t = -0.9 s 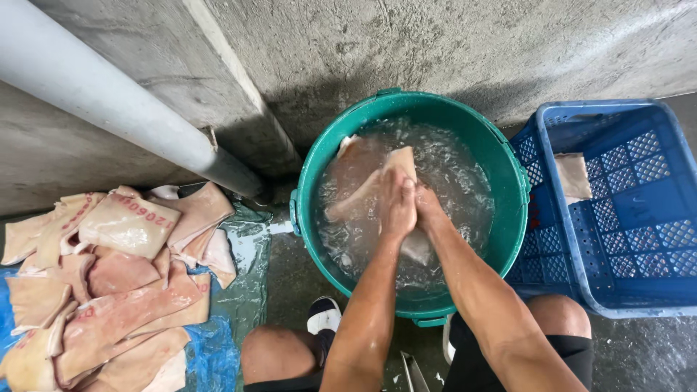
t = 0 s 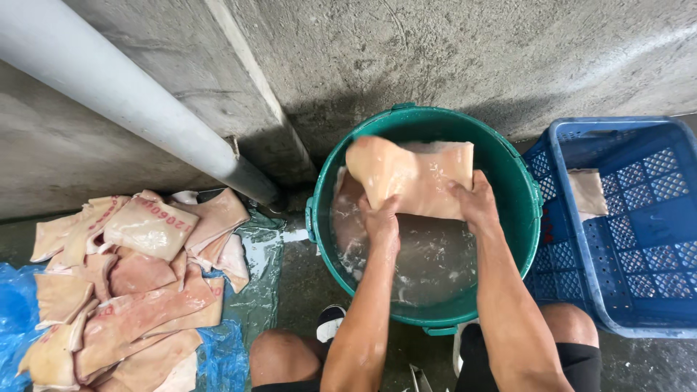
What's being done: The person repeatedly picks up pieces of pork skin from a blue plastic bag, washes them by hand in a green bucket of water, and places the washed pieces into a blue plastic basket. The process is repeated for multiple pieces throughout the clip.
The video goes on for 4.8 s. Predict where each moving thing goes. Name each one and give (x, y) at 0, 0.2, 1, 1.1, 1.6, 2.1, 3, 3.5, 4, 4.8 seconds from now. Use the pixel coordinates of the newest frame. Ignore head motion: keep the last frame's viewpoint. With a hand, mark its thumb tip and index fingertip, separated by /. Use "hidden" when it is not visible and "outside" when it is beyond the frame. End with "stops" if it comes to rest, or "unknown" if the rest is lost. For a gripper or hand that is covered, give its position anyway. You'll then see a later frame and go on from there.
pale pork skin piece with a tapered end: (414, 180) (380, 157) (351, 200) (347, 203) (346, 192) (339, 198) (333, 195) stops
pork skin piece with a white underside: (348, 216) hidden hidden hidden hidden hidden (417, 218) (415, 246) (417, 213) (401, 227)
left hand: (397, 196)/(376, 189) (354, 169)/(320, 154) (295, 209)/(276, 194) (310, 206)/(290, 188) (315, 212)/(300, 180) (322, 212)/(310, 184) (411, 234)/(378, 191) (396, 232)/(393, 226) (400, 202)/(388, 204) (378, 207)/(371, 203)
right hand: (449, 183)/(455, 176) (418, 179)/(422, 168) (302, 205)/(319, 206) (325, 214)/(330, 217) (361, 241)/(357, 226) (377, 220)/(379, 209) (439, 178)/(436, 183) (421, 234)/(433, 218) (442, 169)/(429, 180) (411, 208)/(425, 186)

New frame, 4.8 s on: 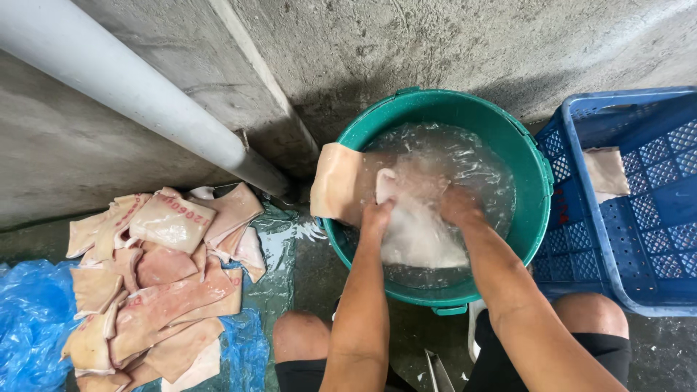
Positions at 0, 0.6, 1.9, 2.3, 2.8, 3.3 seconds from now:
pork skin piece with a white underside: (416, 218) (418, 205) (429, 228) (443, 188) (416, 205) (432, 166)
left hand: (392, 199)/(386, 194) (385, 196)/(381, 178) (411, 210)/(406, 213) (392, 179)/(421, 180) (402, 217)/(389, 213) (403, 199)/(410, 180)
right hand: (426, 199)/(440, 176) (449, 173)/(463, 165) (412, 205)/(411, 204) (469, 174)/(463, 159) (419, 199)/(419, 197) (459, 168)/(462, 133)

